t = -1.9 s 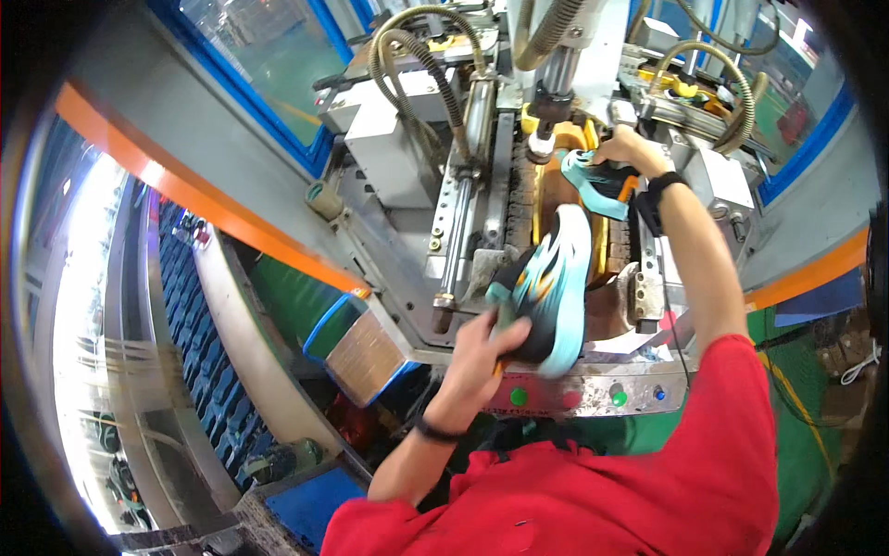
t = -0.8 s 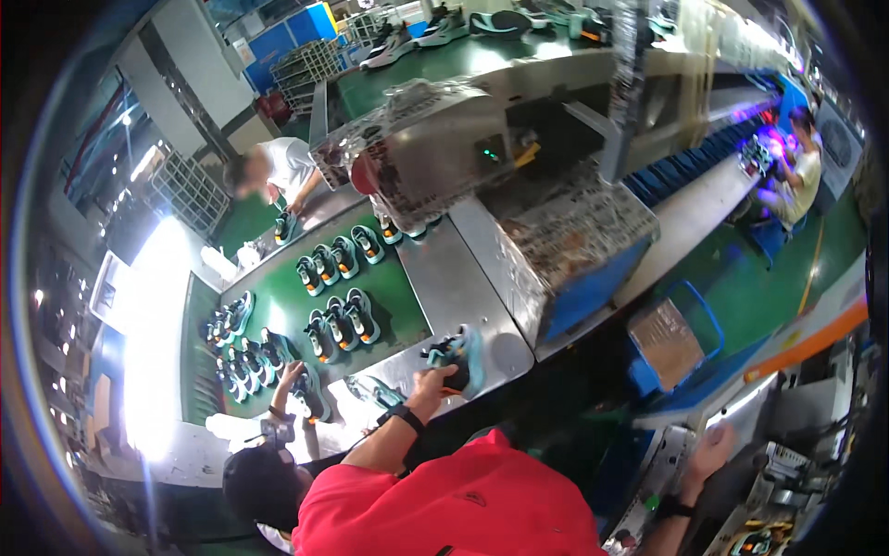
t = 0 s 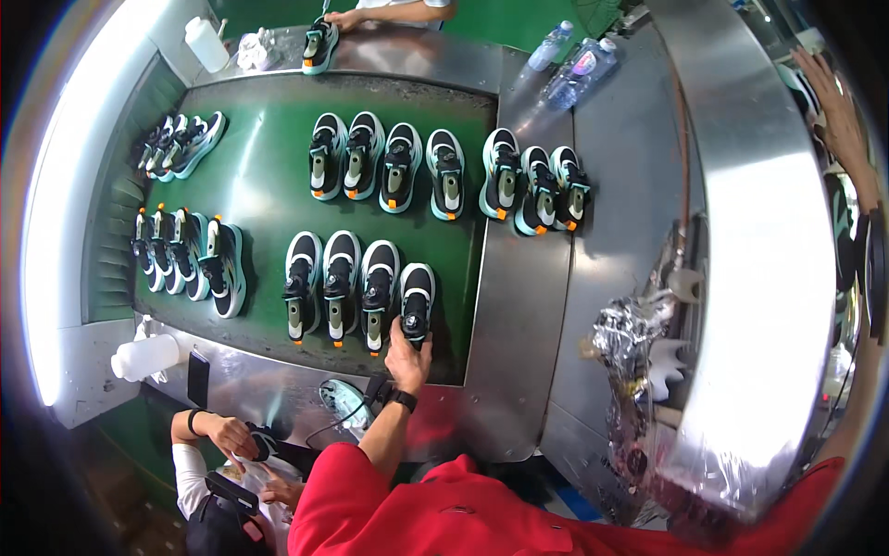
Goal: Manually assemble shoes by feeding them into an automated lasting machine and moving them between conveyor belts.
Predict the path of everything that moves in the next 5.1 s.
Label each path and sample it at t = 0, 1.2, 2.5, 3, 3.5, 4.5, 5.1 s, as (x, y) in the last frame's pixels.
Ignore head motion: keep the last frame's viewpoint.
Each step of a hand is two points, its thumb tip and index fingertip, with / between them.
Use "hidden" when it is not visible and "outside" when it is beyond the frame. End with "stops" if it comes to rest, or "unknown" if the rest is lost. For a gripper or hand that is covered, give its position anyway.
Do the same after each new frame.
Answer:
black and teal sneaker: (417, 300) hidden hidden hidden (397, 307) stops
black and teal sneaker: (813, 111) outside outside outside outside hidden hidden
black and teal sneaker: hidden hidden outside outside (530, 532) (431, 298) (444, 326)
left hand: (427, 336)/(397, 317) outside outside outside (523, 536)/(520, 529) (456, 324)/(428, 305) (584, 467)/(587, 449)
right hand: (830, 111)/(801, 55) outside outside outside outside (842, 215)/(842, 214) unknown

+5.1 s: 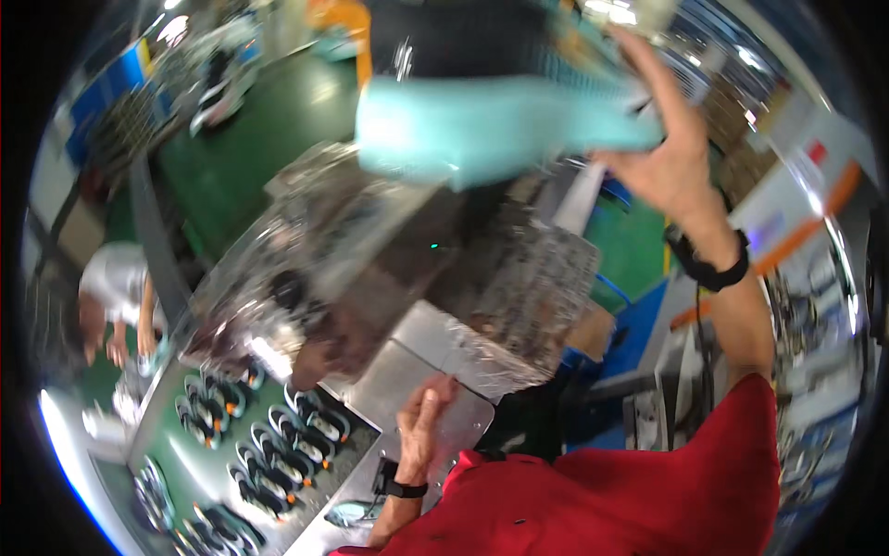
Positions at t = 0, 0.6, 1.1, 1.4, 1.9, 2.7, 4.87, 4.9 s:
black and teal sneaker: (493, 97) (737, 443) (722, 548) outside (740, 464) (741, 442) hidden hidden
black and teal sneaker: hidden hidden (753, 491) (736, 458) (733, 455) (607, 458) hidden hidden
left hand: (425, 395)/(436, 379) (717, 447)/(719, 428) (742, 502)/(739, 488) (725, 476)/(730, 454) (722, 452)/(718, 446) (595, 467)/(588, 460) (657, 396)/(629, 301) (671, 394)/(649, 315)
right hand: (584, 137)/(613, 34) (735, 476)/(748, 447) outside outside (754, 460)/(756, 467) (640, 442)/(643, 435) (710, 350)/(741, 275) (711, 365)/(740, 300)

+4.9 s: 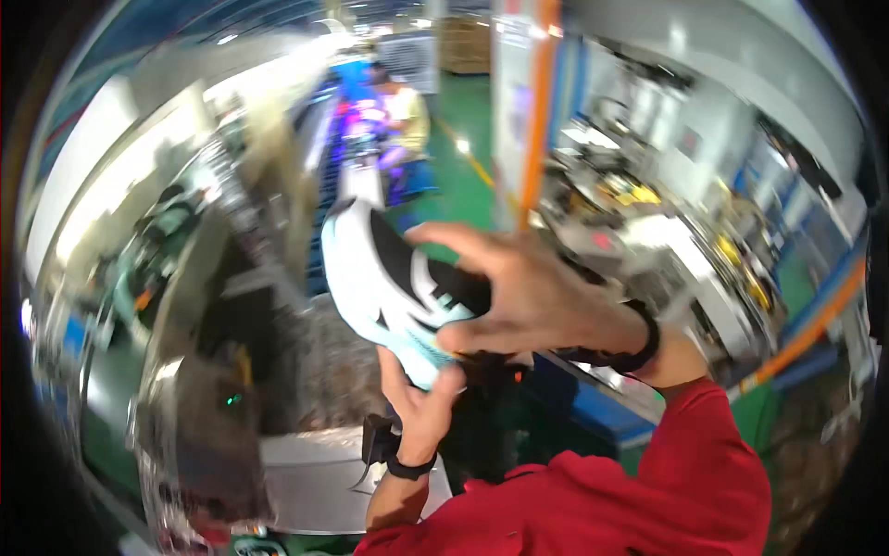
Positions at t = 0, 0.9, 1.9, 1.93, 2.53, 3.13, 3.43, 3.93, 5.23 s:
black and teal sneaker: (410, 295) (757, 355) (682, 282) (658, 277) hidden hidden hidden hidden hidden
black and teal sneaker: hidden (699, 269) (614, 267) (599, 281) (523, 463) outside outside hidden hidden
black and teal sneaker: hidden hidden hidden hidden (132, 274) (132, 274) (119, 292) (96, 336) (736, 332)
left hand: (450, 384)/(391, 327) (691, 293)/(672, 280) (560, 350)/(545, 347) (553, 362)/(538, 360) (493, 474)/(487, 473) outside (255, 545)/outside (342, 530)/(341, 522) (711, 303)/(694, 300)
right hand: (442, 339)/(431, 244) (763, 361)/(771, 356) (656, 268)/(658, 264) (655, 271)/(654, 265) (579, 333)/(578, 328) (103, 286)/(117, 252) (77, 326)/(96, 320) unknown

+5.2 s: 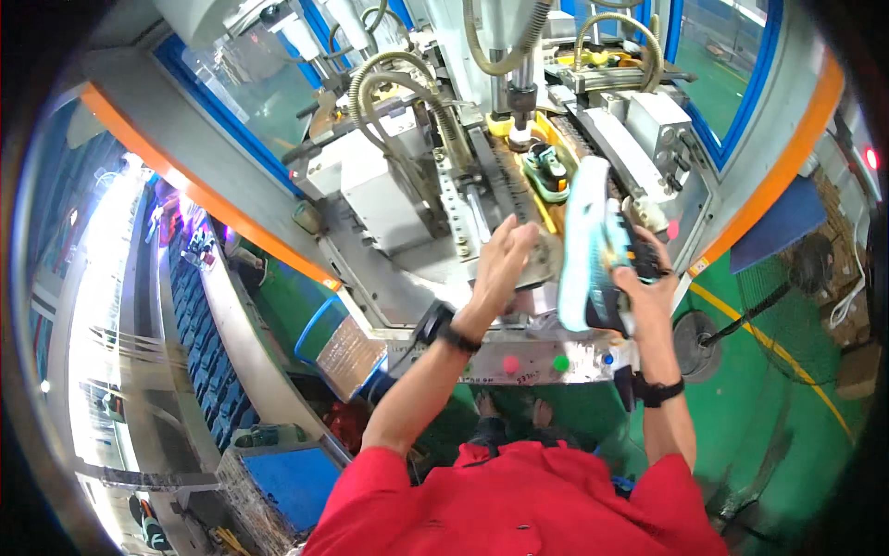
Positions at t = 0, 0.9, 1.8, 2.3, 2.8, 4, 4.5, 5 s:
black and teal sneaker: (546, 171) (398, 280) (393, 548) outside outside hidden hidden hidden
black and teal sneaker: hidden hidden hidden hidden hidden (626, 157) (541, 169) (467, 201)
black and teal sneaker: (603, 250) (506, 172) (470, 179) hidden hidden hidden hidden hidden
black and teal sneaker: hidden hidden hidden outside outside (519, 326) (696, 267) (579, 142)
left hand: (530, 229)/(516, 219) (388, 324)/(394, 307) (404, 543)/(410, 539) outside outside (498, 335)/(479, 298) (569, 178)/(536, 172) (481, 218)/(489, 219)
right hand: (617, 270)/(635, 231) (498, 153)/(517, 143) (437, 322)/(428, 317) (156, 509)/(147, 501) (161, 533)/(141, 526) (544, 339)/(552, 291) (707, 284)/(724, 259) (586, 127)/(602, 118)

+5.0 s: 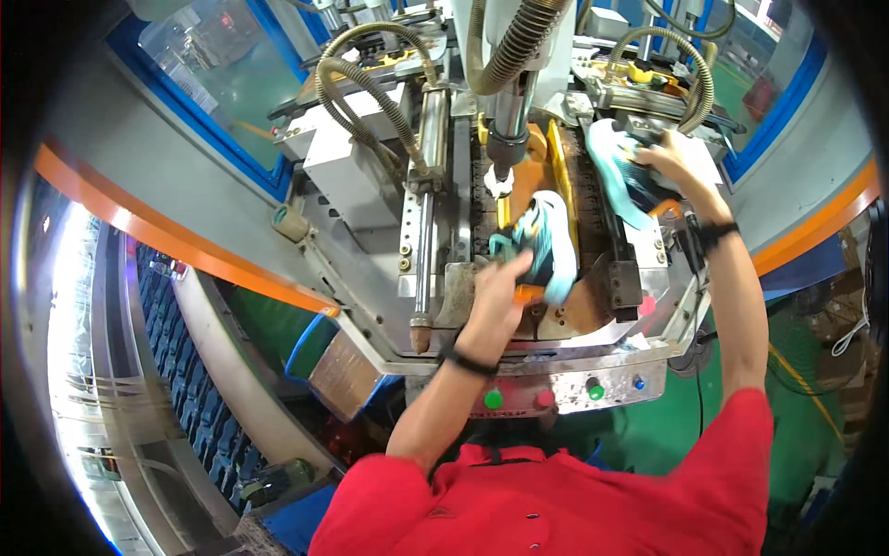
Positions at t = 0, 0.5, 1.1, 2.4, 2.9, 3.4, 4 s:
black and teal sneaker: (539, 250) (345, 450) (399, 487) outside outside outside hidden
black and teal sneaker: (632, 170) (519, 194) (513, 203) (513, 203) hidden hidden hidden
left hand: (531, 253)/(535, 251) (351, 483)/(347, 466) (389, 510)/(389, 499) outside outside outside outside
right hand: (644, 157)/(656, 146) (513, 177)/(530, 161) (468, 390)/(464, 372) unknown

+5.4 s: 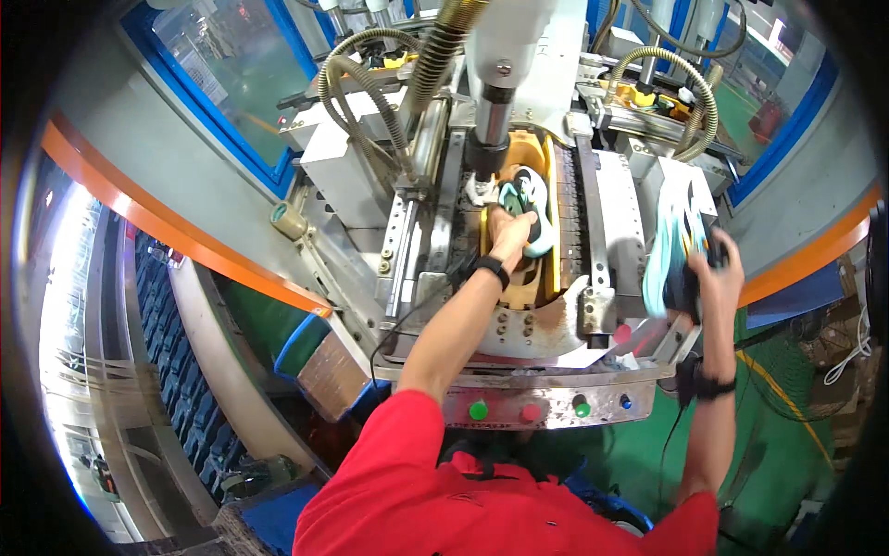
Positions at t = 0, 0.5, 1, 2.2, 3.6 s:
black and teal sneaker: (524, 208) (380, 397) (400, 501) outside hidden
black and teal sneaker: (681, 253) (529, 208) (521, 220) hidden hidden
left hand: (536, 215)/(527, 212) (380, 452)/(373, 424) (412, 516)/(409, 506) outside (478, 480)/(440, 433)
right hand: (696, 258)/(714, 235) (526, 181)/(540, 171) (463, 372)/(458, 366) unknown

